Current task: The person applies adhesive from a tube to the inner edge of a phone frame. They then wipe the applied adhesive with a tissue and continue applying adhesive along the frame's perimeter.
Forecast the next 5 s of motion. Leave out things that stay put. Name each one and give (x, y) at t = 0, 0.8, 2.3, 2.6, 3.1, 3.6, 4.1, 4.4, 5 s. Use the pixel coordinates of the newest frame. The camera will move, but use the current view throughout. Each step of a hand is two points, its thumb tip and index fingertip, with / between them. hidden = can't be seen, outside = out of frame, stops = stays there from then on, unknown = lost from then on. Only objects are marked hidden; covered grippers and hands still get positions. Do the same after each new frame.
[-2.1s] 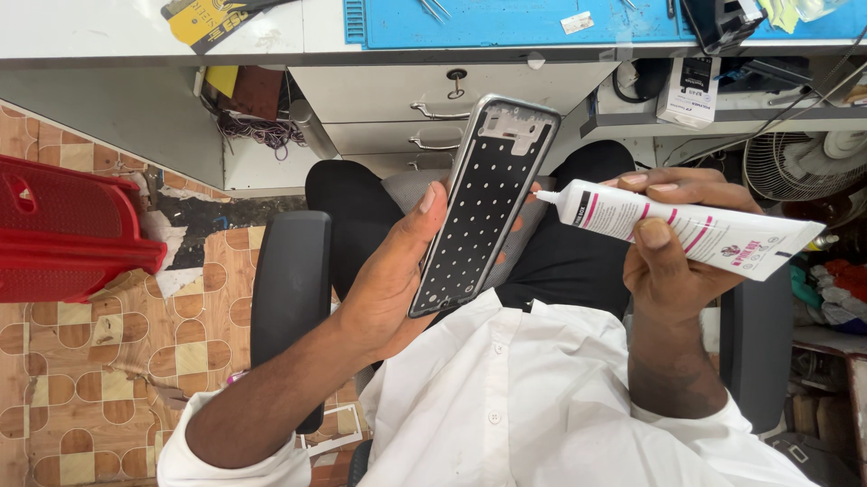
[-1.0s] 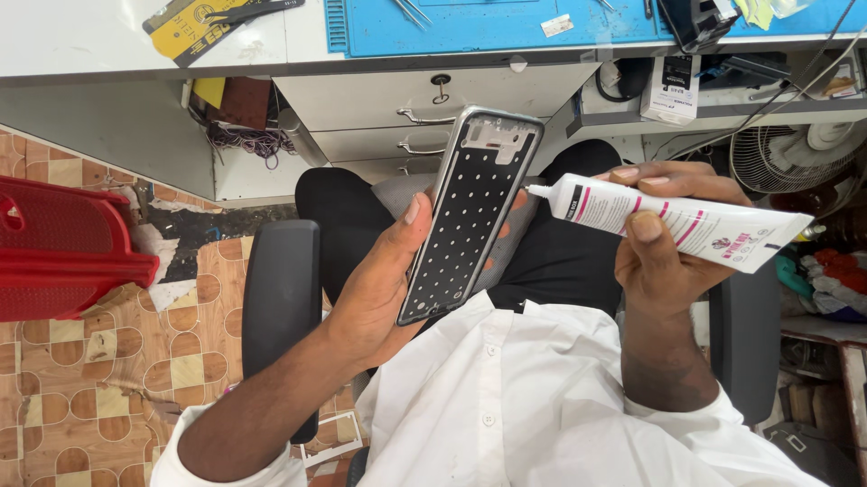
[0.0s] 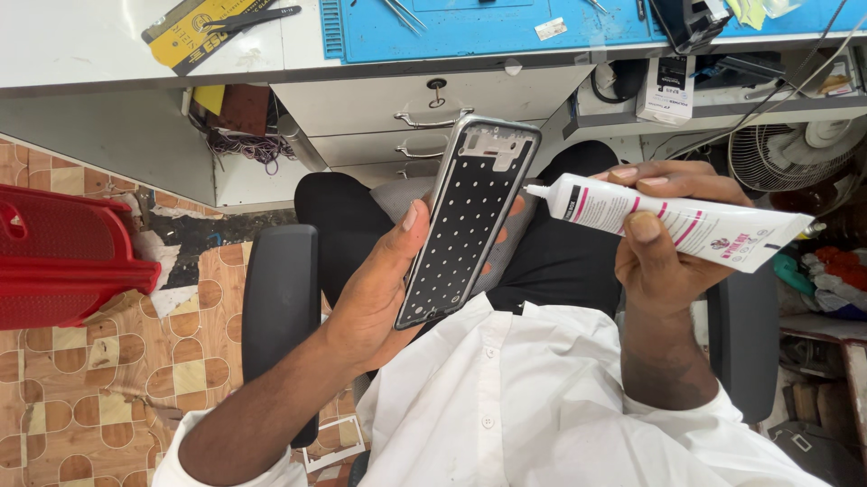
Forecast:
phone frame with black dotted panel: (467, 221) (469, 225) (470, 227) (469, 227) (469, 228) (473, 230) (469, 243) (459, 243) (446, 237)
white and pink adhesive tube: (667, 219) (675, 214) (693, 204) (696, 199) (700, 198) (699, 199) (706, 142) (675, 87) outside
left hand: (412, 204)/(492, 186) (417, 203)/(493, 188) (417, 208)/(496, 198) (417, 207)/(495, 197) (417, 210)/(495, 199) (421, 210)/(502, 200) (412, 206)/(504, 205) (406, 201)/(493, 202) (404, 193)/(485, 195)
right hand: (647, 212)/(671, 185) (653, 205)/(683, 177) (667, 191)/(700, 165) (671, 187)/(702, 161) (676, 189)/(707, 160) (676, 186)/(707, 157) (710, 129)/(701, 110) (657, 70)/(678, 51) outside

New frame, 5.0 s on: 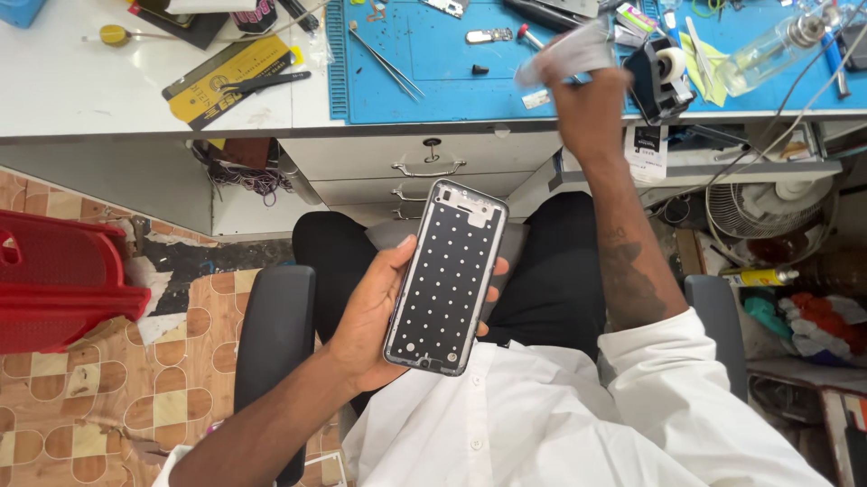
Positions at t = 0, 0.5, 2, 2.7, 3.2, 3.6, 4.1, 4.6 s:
phone frame with black dotted panel: (446, 277) (447, 273) (458, 292) stops
white and pink adhesive tube: (569, 57) (535, 184) (641, 222) (643, 219) (643, 217) (642, 217) (637, 214) (635, 214)
left hand: (409, 236)/(483, 240) (409, 232)/(483, 232) (429, 254)/(490, 277) stops
right hand: (539, 58)/(543, 50) (515, 189)/(515, 175) (626, 222)/(641, 196) (627, 219)/(638, 195) (625, 217)/(636, 194) (625, 217)/(637, 194) (621, 215)/(632, 192) (617, 214)/(628, 191)

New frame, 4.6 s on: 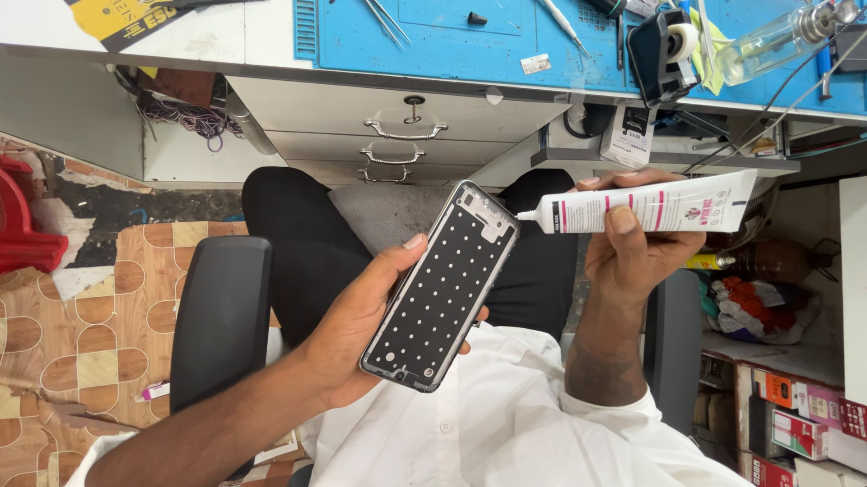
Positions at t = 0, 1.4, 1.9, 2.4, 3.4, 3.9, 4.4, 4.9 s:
phone frame with black dotted panel: (440, 287) (443, 289) (446, 291) (446, 292) (448, 292) (451, 294) stops
white and pink adhesive tube: (639, 208) (638, 206) (638, 206) (635, 202) (635, 197) (635, 196) (634, 192) (633, 189)
left hand: (411, 237)/(478, 266) (416, 240)/(481, 269) (419, 241)/(482, 270) (422, 241)/(483, 272) (425, 245)/(486, 276) (429, 245)/(487, 275) stops
right hand: (621, 206)/(635, 182) (620, 205)/(634, 180) (615, 203)/(631, 176) (615, 201)/(631, 174) (616, 198)/(634, 170) (617, 196)/(635, 168) (614, 191)/(632, 166) (613, 190)/(635, 160)

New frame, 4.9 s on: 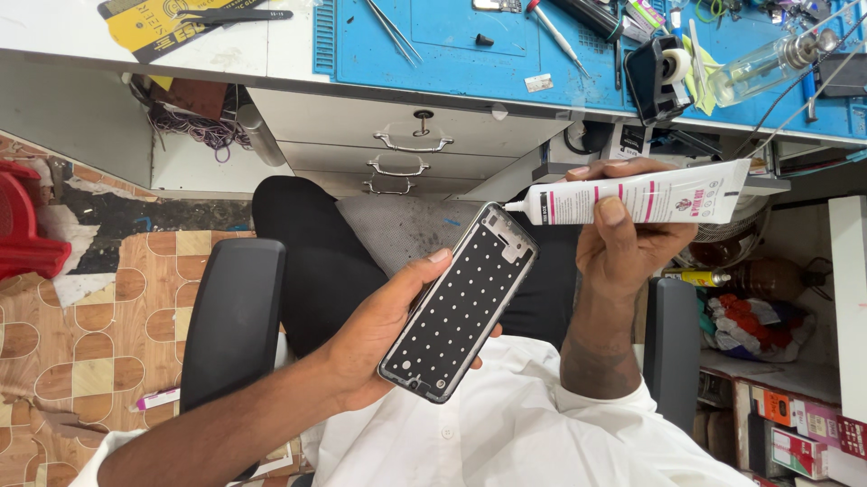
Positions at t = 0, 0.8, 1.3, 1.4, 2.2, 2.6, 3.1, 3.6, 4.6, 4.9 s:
phone frame with black dotted panel: (458, 302) (458, 303) (461, 288) (456, 278) (375, 342) (493, 300) (479, 290) (439, 237) (439, 178) (436, 172)
white and pink adhesive tube: (630, 199) (622, 197) (675, 154) (656, 143) (571, 153) (473, 168) (516, 117) (447, 51) (478, 54) (478, 54)
left hand: (438, 253)/(493, 286) (439, 253)/(495, 284) (414, 235)/(501, 249) (404, 229)/(494, 234) (428, 430)/(342, 237) (488, 338)/(503, 256) (468, 339)/(509, 256) (445, 282)/(475, 216) (448, 226)/(482, 179) (443, 209)/(472, 169)
right hand: (610, 199)/(632, 171) (605, 198)/(625, 170) (666, 149)/(672, 125) (649, 134)/(655, 115) (594, 158)/(572, 115) (509, 171)/(474, 128) (489, 116)/(510, 70) (483, 70)/(424, 46) (464, 231)/(463, 189) (450, 207)/(457, 186)

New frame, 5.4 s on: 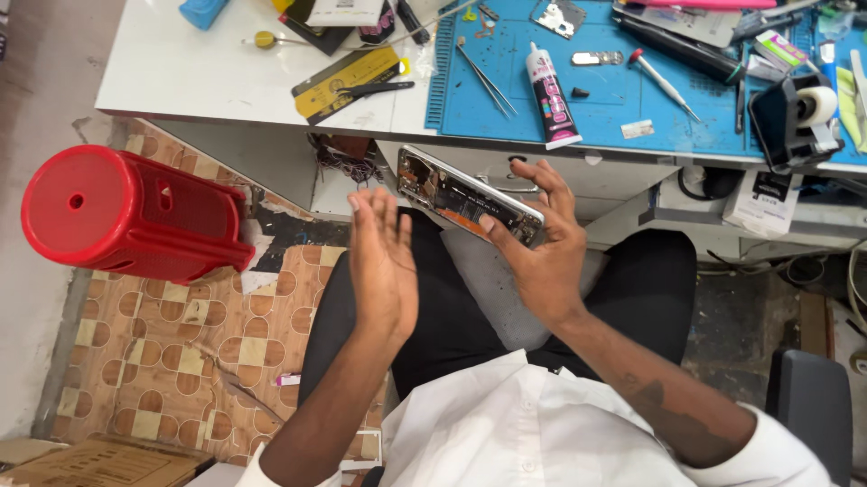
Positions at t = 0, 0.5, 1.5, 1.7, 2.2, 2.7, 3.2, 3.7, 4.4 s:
phone frame with black dotted panel: (470, 200) (428, 253) (426, 290) (439, 303) (448, 301) (456, 298) (455, 274) stops
white and pink adhesive tube: (551, 97) (551, 97) (551, 97) (551, 97) (593, 78) (569, 87) (612, 112) (552, 205) (537, 213)
left hand: (350, 204)/(366, 183) (330, 210)/(404, 186) (354, 211)/(448, 210) (376, 216)/(474, 225) (396, 211)/(486, 232) (419, 212)/(501, 240) (404, 200)/(496, 212) (404, 205)/(493, 212) (408, 208)/(492, 218)
right hand: (482, 224)/(490, 204) (452, 278)/(457, 266) (550, 229)/(576, 182) (547, 177)/(551, 116) (625, 100)/(628, 92) (632, 74)/(643, 80) (627, 118)/(619, 109) (559, 231)/(576, 213) (532, 239)/(545, 220)

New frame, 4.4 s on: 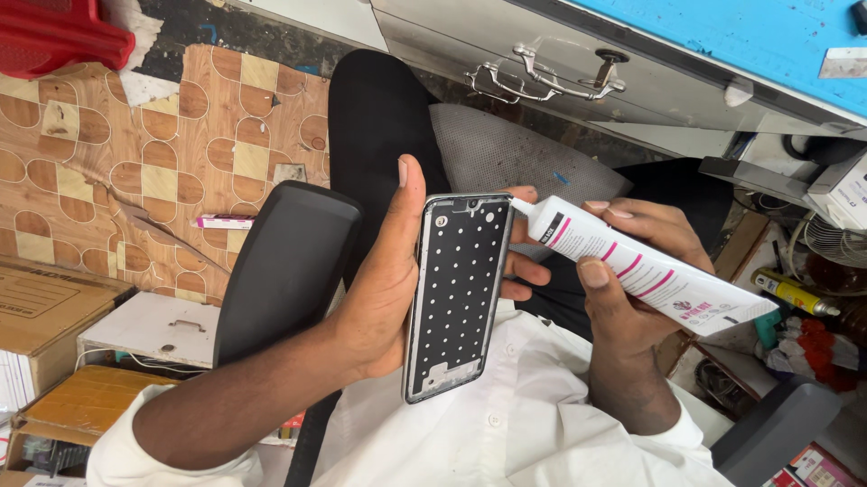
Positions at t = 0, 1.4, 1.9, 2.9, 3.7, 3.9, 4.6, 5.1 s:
phone frame with black dotted panel: (458, 296) (456, 296) (458, 295) (458, 297) (456, 293) (455, 293) (456, 310) (457, 330)
white and pink adhesive tube: (639, 265) (639, 269) (641, 268) (764, 279) (549, 297) (535, 301) (791, 255) outside
left hand: (395, 165)/(531, 197) (395, 167)/(530, 198) (394, 165)/(531, 197) (395, 164)/(531, 192) (402, 178)/(518, 196) (402, 175)/(518, 193) (395, 172)/(534, 203) (399, 184)/(538, 220)
right hand: (587, 255)/(615, 223) (588, 255)/(614, 226) (593, 256)/(619, 225) (677, 237)/(693, 220) (502, 246)/(504, 203) (499, 249)/(507, 192) (753, 217)/(736, 155) outside

